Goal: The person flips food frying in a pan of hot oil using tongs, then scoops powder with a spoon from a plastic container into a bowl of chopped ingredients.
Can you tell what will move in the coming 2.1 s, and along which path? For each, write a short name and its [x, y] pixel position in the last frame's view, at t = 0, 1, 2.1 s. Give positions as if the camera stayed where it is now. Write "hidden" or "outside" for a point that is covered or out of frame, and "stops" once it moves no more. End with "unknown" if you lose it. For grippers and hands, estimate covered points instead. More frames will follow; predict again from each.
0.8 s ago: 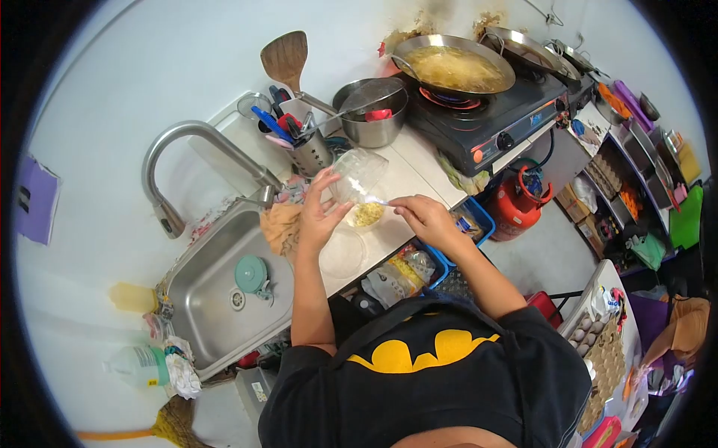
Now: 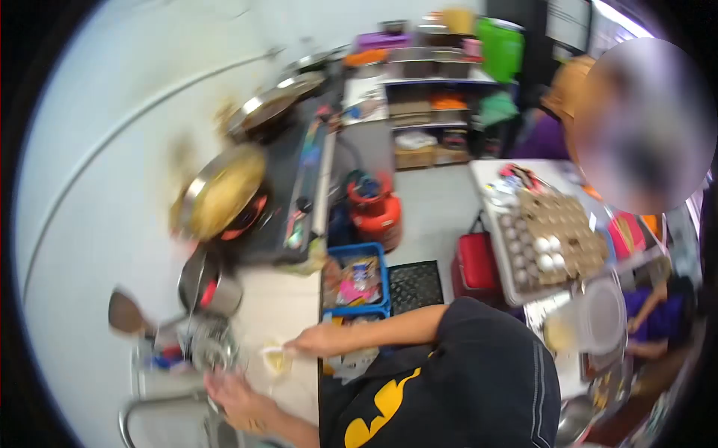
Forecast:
clear plastic container: [214, 347] hidden [219, 375]

